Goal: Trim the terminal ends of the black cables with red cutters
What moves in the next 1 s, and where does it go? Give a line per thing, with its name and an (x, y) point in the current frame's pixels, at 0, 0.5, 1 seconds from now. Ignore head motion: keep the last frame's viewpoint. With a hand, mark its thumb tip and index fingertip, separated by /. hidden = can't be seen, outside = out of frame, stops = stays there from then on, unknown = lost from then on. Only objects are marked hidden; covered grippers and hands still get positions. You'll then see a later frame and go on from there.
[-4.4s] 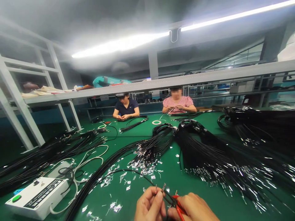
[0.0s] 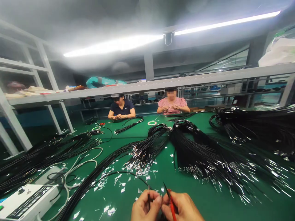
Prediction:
red-handled cutters: (171, 204) (171, 202) (173, 197)
left hand: (162, 197)/(160, 200) (162, 196)/(160, 192) (160, 196)/(158, 199)
right hand: (164, 206)/(169, 212) (163, 207)/(166, 212) (166, 196)/(168, 204)

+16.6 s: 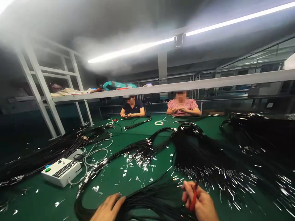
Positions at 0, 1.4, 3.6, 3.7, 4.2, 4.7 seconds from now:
red-handled cutters: (194, 196) (206, 192) (205, 193) (206, 192) (201, 195) (202, 189)
long bundle of black cables: (129, 203) (172, 178) outside (176, 209) (170, 192) (167, 185)
left hand: outside/(129, 196) (182, 189)/(181, 188) outside (183, 220)/(184, 220) (179, 195)/(178, 202) (179, 191)/(177, 191)
right hand: (184, 183)/(183, 191) (197, 175)/(194, 186) (195, 179)/(195, 188) (195, 177)/(195, 187) (186, 184)/(185, 193) (187, 181)/(185, 188)

